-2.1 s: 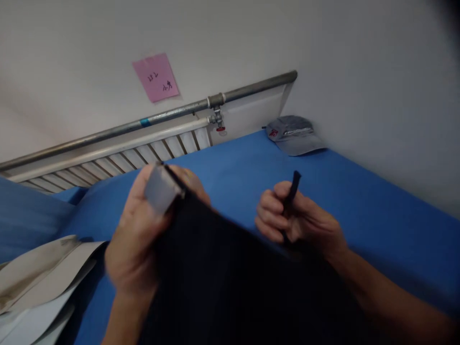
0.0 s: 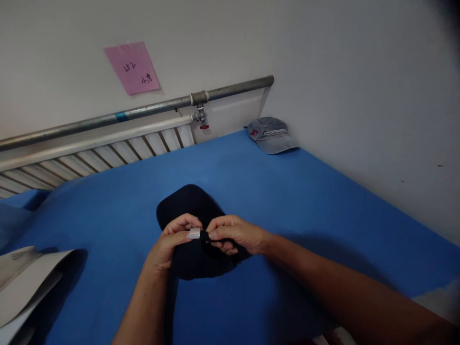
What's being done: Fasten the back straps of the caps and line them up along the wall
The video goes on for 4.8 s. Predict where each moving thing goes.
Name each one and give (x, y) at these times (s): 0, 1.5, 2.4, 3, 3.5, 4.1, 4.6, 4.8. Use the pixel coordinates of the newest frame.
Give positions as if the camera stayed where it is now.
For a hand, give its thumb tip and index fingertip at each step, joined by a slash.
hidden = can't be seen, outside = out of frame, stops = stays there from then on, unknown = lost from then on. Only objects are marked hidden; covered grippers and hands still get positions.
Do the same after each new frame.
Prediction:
left hand: (195, 232)/(198, 226) (199, 232)/(200, 225) (203, 229)/(201, 228) (201, 230)/(200, 225) (203, 229)/(202, 227) (199, 246)/(199, 229) (207, 244)/(204, 235) (209, 243)/(206, 233)

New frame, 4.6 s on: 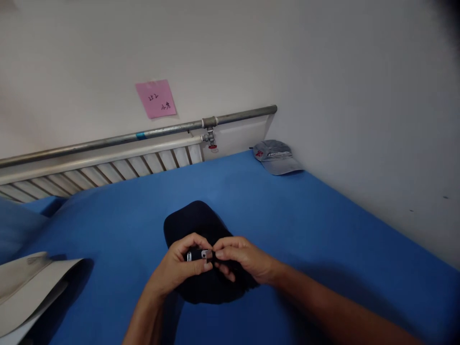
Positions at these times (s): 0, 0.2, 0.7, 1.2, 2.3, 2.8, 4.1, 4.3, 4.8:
left hand: (213, 263)/(210, 253) (214, 261)/(212, 251) (214, 256)/(218, 249) (209, 260)/(209, 253) (213, 264)/(207, 258) (205, 260)/(210, 254) (204, 274)/(195, 275) (205, 267)/(196, 269) (198, 277)/(203, 264)
right hand: (217, 254)/(215, 259) (219, 256)/(217, 250) (223, 258)/(221, 246) (227, 264)/(223, 250) (225, 268)/(222, 259) (216, 275)/(217, 265) (213, 271)/(221, 278) (213, 265)/(217, 270) (214, 267)/(216, 266)

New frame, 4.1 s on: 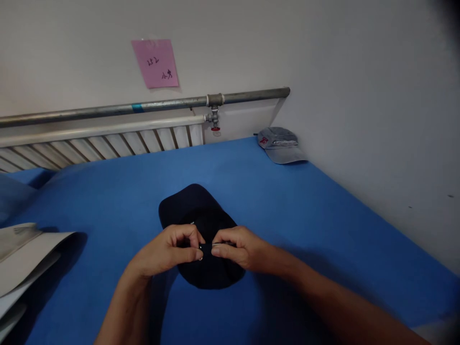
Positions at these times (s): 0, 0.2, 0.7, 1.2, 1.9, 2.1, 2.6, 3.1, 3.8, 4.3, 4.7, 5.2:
left hand: (202, 254)/(193, 255) (204, 248)/(194, 249) (196, 256)/(201, 245) (201, 259)/(208, 253) (201, 235)/(208, 227) (205, 238)/(206, 225) (208, 238)/(207, 226) (209, 237)/(207, 228) (207, 235)/(205, 225) (208, 239)/(207, 229) (211, 239)/(208, 229) (206, 243)/(209, 232)
right hand: (211, 251)/(219, 258) (212, 246)/(215, 251) (213, 248)/(215, 247) (215, 250)/(217, 250) (214, 246)/(221, 251) (216, 244)/(221, 248) (220, 245)/(224, 249) (215, 246)/(219, 249) (220, 245)/(215, 242) (216, 244)/(217, 242) (216, 244)/(215, 237) (212, 246)/(211, 239)

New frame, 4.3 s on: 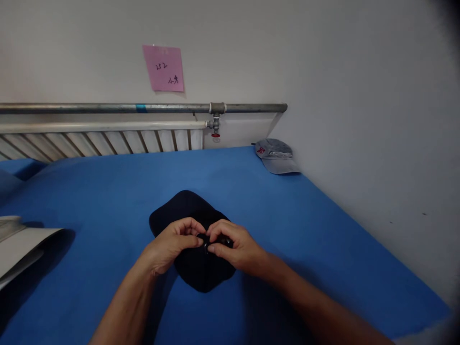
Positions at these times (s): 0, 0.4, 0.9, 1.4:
left hand: (205, 242)/(204, 232) (207, 242)/(205, 232) (202, 246)/(205, 235) (198, 250)/(202, 236)

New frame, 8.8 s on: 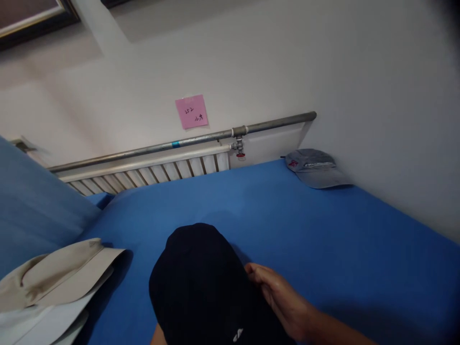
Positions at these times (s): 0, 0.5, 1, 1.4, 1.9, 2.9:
dark navy baseball cap: (205, 292) (213, 286) (233, 265) (237, 261) (235, 262) (237, 257)
right hand: (251, 281)/(250, 280) (251, 271)/(250, 274) (261, 253)/(258, 256) (263, 247)/(259, 250) (263, 246)/(263, 251) (266, 243)/(265, 249)

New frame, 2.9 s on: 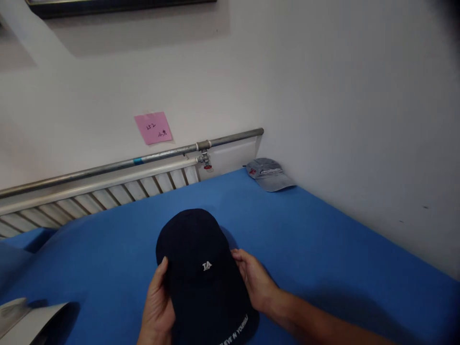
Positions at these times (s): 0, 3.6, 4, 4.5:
dark navy baseball cap: (203, 275) (241, 182) stops
left hand: (175, 261)/(182, 250) (210, 260)/(207, 256) (125, 272)/(122, 274) (25, 326)/(47, 310)
right hand: (231, 253)/(230, 259) (236, 242)/(232, 242) (220, 258)/(216, 260) (221, 259)/(216, 263)

